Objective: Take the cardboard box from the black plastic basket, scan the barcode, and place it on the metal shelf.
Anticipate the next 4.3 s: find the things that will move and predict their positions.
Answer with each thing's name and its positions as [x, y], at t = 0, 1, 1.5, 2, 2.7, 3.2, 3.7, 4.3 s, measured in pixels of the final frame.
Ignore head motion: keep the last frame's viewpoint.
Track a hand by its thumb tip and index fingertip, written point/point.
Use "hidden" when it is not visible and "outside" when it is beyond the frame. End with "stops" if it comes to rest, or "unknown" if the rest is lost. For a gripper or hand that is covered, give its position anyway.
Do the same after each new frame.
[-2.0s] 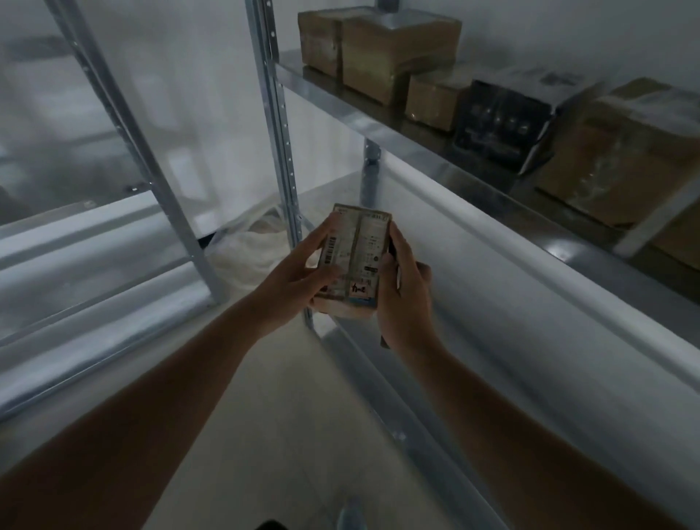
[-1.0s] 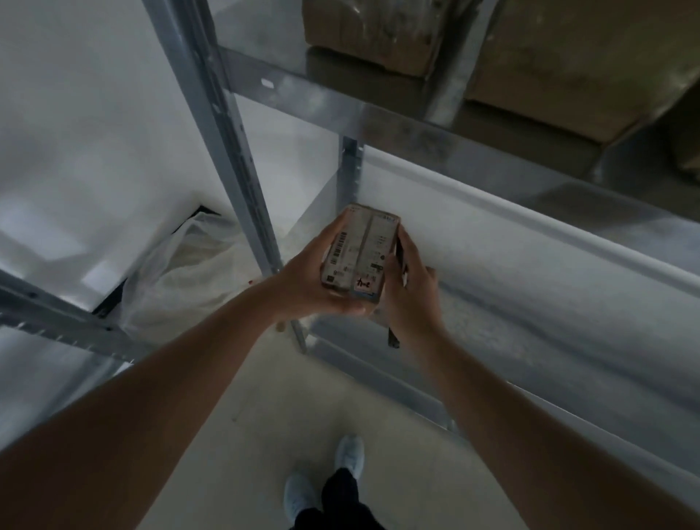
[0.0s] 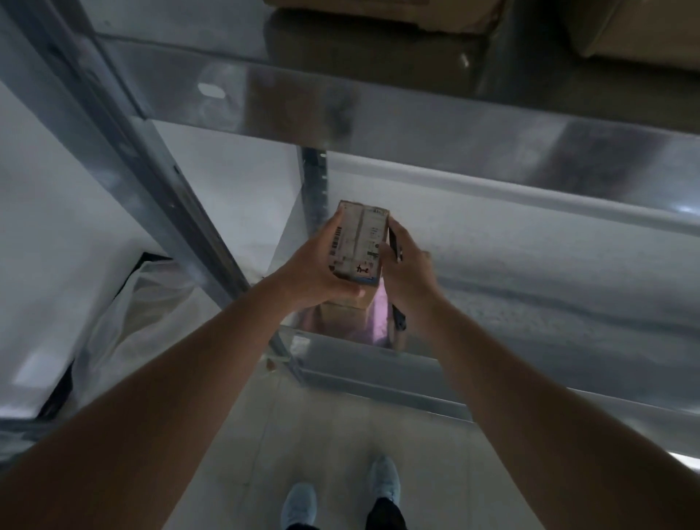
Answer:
black handheld barcode scanner: [396, 254] [687, 409] hidden hidden hidden hidden hidden hidden
left hand: [370, 297]/[359, 214] [566, 390]/[577, 306] unknown
right hand: [385, 236]/[384, 214] [696, 421]/outside unknown

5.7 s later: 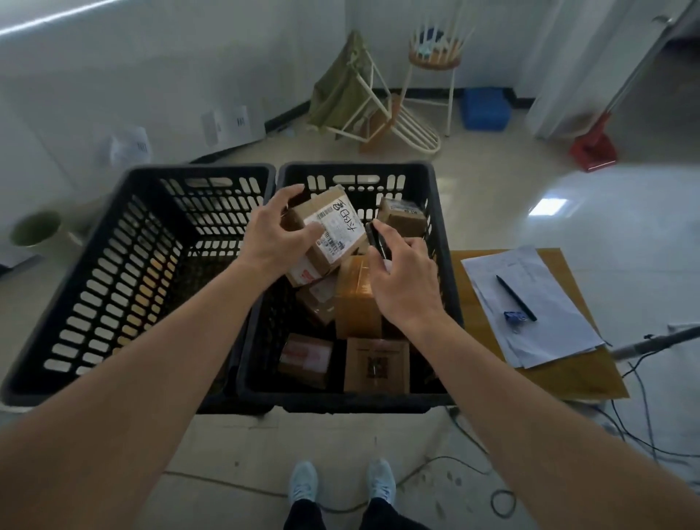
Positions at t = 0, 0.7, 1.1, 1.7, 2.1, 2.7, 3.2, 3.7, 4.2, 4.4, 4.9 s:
cardboard box with handwritten label: [326, 232] [309, 206] [280, 189] [239, 192] [206, 192] [107, 156] outside hidden hidden hidden hidden
black handheld barcode scanner: [378, 242] [361, 230] [338, 249] [299, 278] [255, 277] [219, 183] outside hidden hidden hidden hidden
left hand: [320, 225]/[306, 188] [305, 209]/[277, 173] [264, 203]/[253, 163] [220, 212]/[210, 164] [193, 212]/[186, 166] [85, 231]/[48, 139] outside unknown
right hand: [371, 246]/[380, 216] [358, 236]/[349, 199] [331, 255]/[315, 219] [294, 285]/[277, 248] [247, 283]/[239, 245] [201, 171]/[200, 121] outside unknown

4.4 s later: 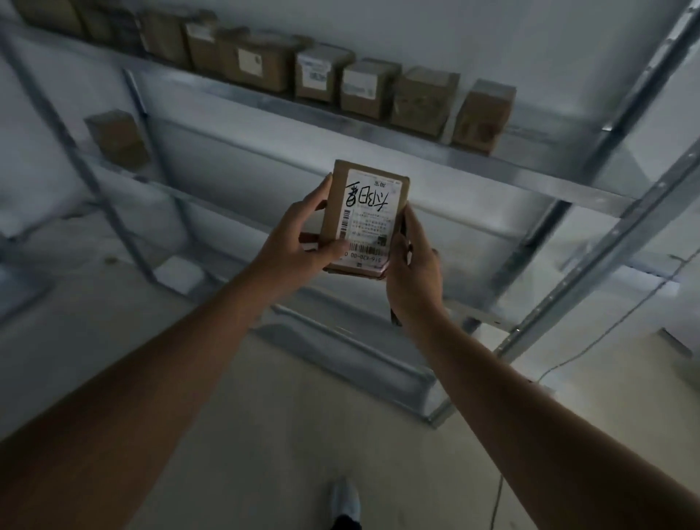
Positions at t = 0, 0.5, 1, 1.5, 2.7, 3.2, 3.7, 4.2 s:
cardboard box with handwritten label: [364, 220] [224, 162] [127, 133] [88, 119] [125, 125] [132, 128] [130, 124] [111, 108]
black handheld barcode scanner: [406, 247] [262, 180] [165, 151] [122, 134] [146, 138] [154, 140] [153, 135] [134, 123]
left hand: [347, 243]/[329, 174] [225, 199]/[195, 138] [126, 171]/[103, 112] [85, 148]/[72, 103] [118, 146]/[129, 119] [122, 145]/[138, 126] [117, 140]/[134, 124] [108, 123]/[123, 114]
right hand: [398, 233]/[410, 201] [250, 168]/[256, 148] [153, 139]/[162, 125] [114, 126]/[123, 114] [144, 131]/[154, 128] [151, 136]/[161, 132] [150, 131]/[164, 128] [129, 121]/[146, 117]

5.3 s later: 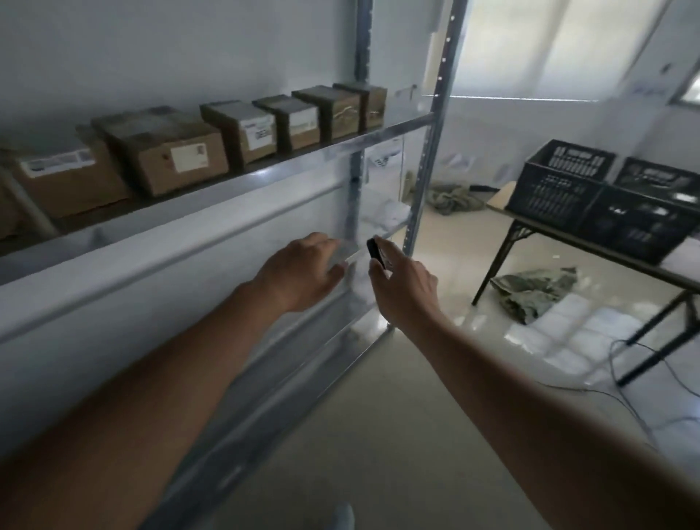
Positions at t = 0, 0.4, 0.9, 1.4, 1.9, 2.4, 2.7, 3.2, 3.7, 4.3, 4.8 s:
cardboard box with orange tape: hidden hidden [651, 197] [651, 197] [651, 197] [651, 197] [651, 197] [648, 196] [654, 171] [654, 127] [656, 106]
black handheld barcode scanner: [376, 254] [486, 202] [611, 189] [674, 178] [687, 174] [695, 179] [691, 182] [687, 183] [681, 171] [673, 135] [661, 121]
left hand: [343, 261]/[335, 240] [455, 200]/[449, 187] [583, 182]/[578, 172] [649, 173]/[643, 164] [663, 171]/[662, 165] [673, 184]/[669, 180] [666, 191]/[669, 187] [658, 184]/[650, 181] [659, 163]/[654, 156] [648, 130]/[654, 112] [646, 112]/[660, 87]
right hand: [374, 258]/[375, 233] [482, 203]/[491, 187] [608, 188]/[617, 178] [670, 176]/[678, 170] [685, 171]/[691, 169] [695, 176]/[698, 175] [690, 178]/[693, 178] [686, 180]/[689, 180] [679, 168]/[684, 166] [672, 133]/[672, 128] [665, 120]/[662, 117]

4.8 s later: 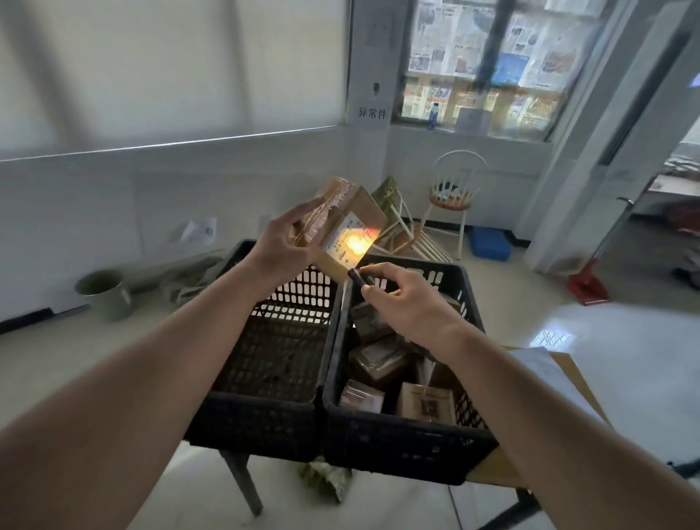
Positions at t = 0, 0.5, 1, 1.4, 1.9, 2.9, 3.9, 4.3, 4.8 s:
cardboard box with orange tape: [343, 228] [332, 225] [331, 210] [312, 226] [162, 372] hidden hidden hidden hidden
black handheld barcode scanner: [360, 282] [351, 279] [392, 235] [373, 232] [254, 335] hidden hidden hidden hidden
left hand: [327, 249]/[328, 193] [320, 244]/[322, 191] [311, 243]/[304, 182] [296, 273]/[269, 201] [160, 518]/[38, 394] unknown
right hand: [365, 284]/[359, 266] [355, 279]/[348, 266] [387, 233]/[396, 208] [370, 232]/[370, 200] [252, 353]/[219, 302] unknown

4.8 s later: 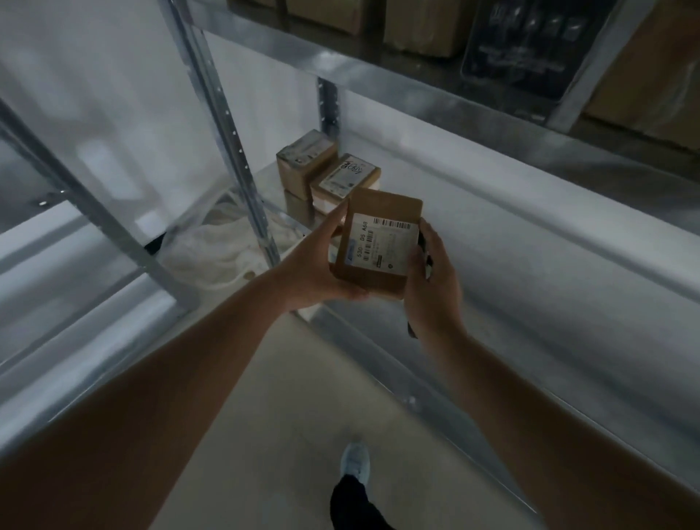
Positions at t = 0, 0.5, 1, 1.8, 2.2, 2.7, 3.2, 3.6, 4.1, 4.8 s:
cardboard box with orange tape: [378, 243] [400, 218] [402, 222] [395, 211] [394, 211] [394, 211] hidden hidden hidden hidden
black handheld barcode scanner: [424, 254] [431, 225] [426, 227] [433, 212] [446, 219] [633, 364] hidden hidden hidden hidden
left hand: [364, 299]/[356, 199] [377, 250]/[389, 187] [376, 244]/[388, 191] [387, 222]/[392, 178] [395, 217]/[416, 185] [564, 328]/[581, 282] unknown
right hand: [416, 242]/[420, 219] [424, 216]/[432, 202] [421, 223]/[428, 208] [431, 208]/[447, 196] [444, 219]/[463, 203] [629, 368]/[667, 338] unknown

